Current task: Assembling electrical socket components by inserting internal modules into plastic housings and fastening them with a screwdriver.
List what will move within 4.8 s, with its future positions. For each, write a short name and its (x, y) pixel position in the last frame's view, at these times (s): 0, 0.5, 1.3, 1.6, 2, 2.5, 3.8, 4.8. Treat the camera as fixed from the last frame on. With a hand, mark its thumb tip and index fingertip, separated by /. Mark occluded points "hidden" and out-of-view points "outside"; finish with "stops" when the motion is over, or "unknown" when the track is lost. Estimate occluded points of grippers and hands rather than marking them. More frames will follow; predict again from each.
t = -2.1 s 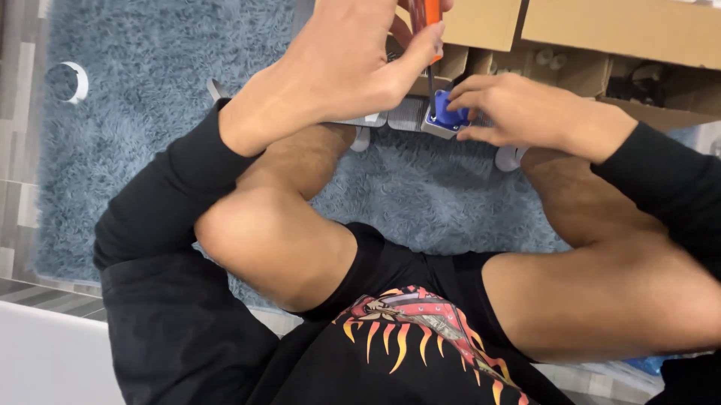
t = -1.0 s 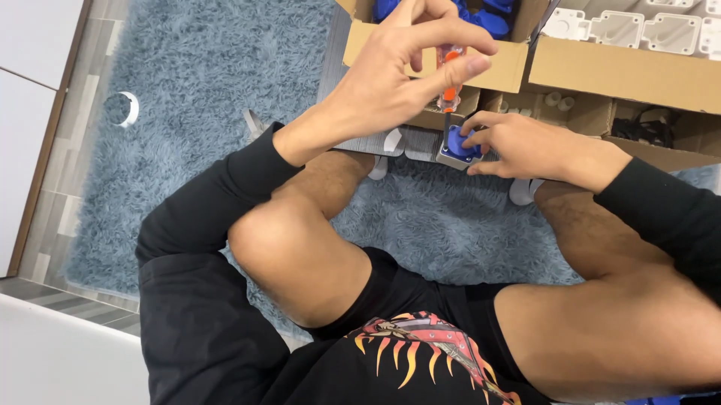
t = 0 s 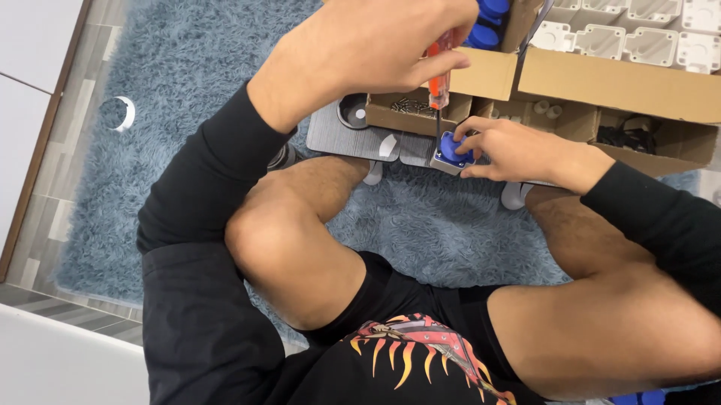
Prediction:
orange-handled screwdriver: (438, 85) (445, 90) (444, 97) (434, 99) (448, 94) (438, 101) (446, 102) (451, 107)
left hand: (466, 60)/(436, 43) (434, 87)/(474, 69) (442, 99)/(461, 103) (482, 79)/(432, 46) (441, 83)/(452, 80) (495, 79)/(452, 34) (427, 88)/(461, 91) (435, 111)/(466, 112)

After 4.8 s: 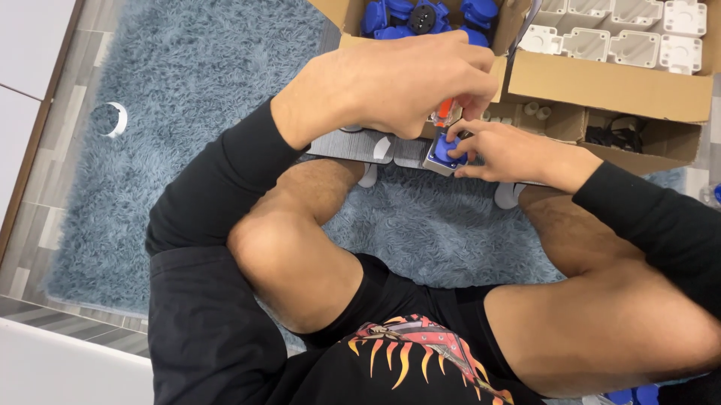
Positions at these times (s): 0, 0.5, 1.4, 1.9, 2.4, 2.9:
orange-handled screwdriver: (444, 110) (448, 113) (439, 111) (440, 107) (456, 117) (460, 104)
left hand: (428, 113)/(460, 114) (470, 88)/(460, 81) (440, 69)/(443, 71) (432, 107)/(467, 83) (458, 115)/(464, 106) (479, 108)/(507, 76)

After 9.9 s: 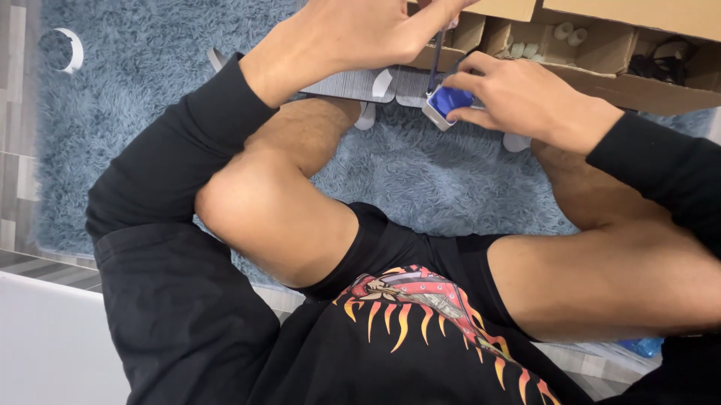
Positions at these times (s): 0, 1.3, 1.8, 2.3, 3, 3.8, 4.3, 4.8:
orange-handled screwdriver: (442, 25) (463, 9) (455, 32) (433, 41) (453, 28) (462, 39) (450, 55) (455, 36)
left hand: outside/(414, 28) outside outside outside (479, 48)/outside (437, 37)/(470, 45) (496, 27)/(469, 7) (449, 52)/(490, 20)

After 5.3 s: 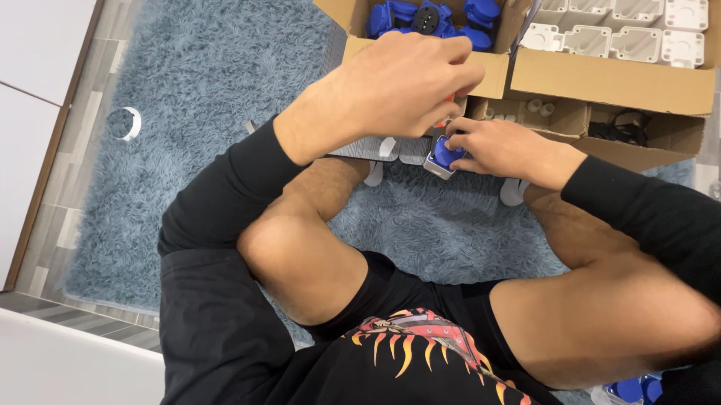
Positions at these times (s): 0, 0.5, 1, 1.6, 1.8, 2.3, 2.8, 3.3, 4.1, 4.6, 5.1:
orange-handled screwdriver: (443, 115) (436, 100) (438, 106) (439, 106) (436, 102) (436, 106) (430, 99) (435, 101) (431, 98) (436, 104) (436, 104)
left hand: (450, 99)/(448, 89) (474, 112)/(440, 65) (437, 109)/(460, 87) (430, 99)/(452, 86) (458, 101)/(458, 68) (433, 98)/(445, 90) (462, 86)/(426, 61) (435, 103)/(454, 86) (463, 104)/(439, 66) (423, 99)/(450, 87) (420, 97)/(456, 94)

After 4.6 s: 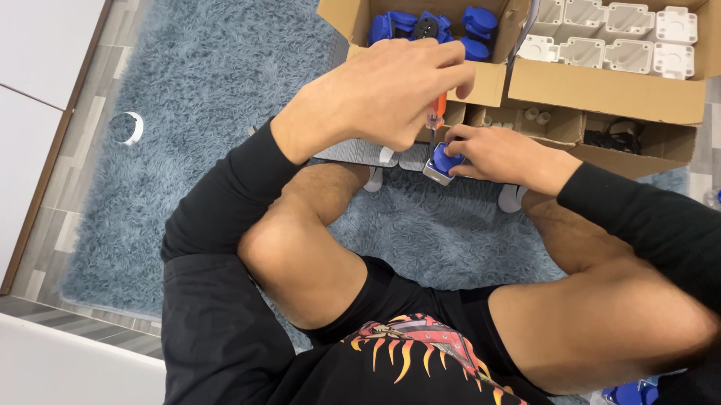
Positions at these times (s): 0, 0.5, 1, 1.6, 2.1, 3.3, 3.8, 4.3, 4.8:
orange-handled screwdriver: (436, 110) (436, 111) (435, 109) (415, 87) (391, 89) (410, 86) (413, 89) stops
white socket housing with blue cover: (443, 163) (443, 164) (443, 164) (441, 170) (483, 109) (504, 59) (498, 69) (505, 66) (504, 62)
left hand: (423, 106)/(450, 94) (420, 104)/(456, 101) (450, 122)/(445, 94) (431, 60)/(446, 42) (436, 22)/(440, 46) (478, 63)/(480, 23) (471, 48)/(480, 37) (480, 63)/(477, 40) (478, 59)/(481, 25)
right hand: (451, 173)/(450, 156) (449, 174)/(450, 157) (454, 184)/(449, 155) (451, 179)/(450, 156) (493, 137)/(492, 80) (505, 100)/(530, 18) (499, 119)/(541, 7) (515, 92)/(529, 20) (511, 107)/outside

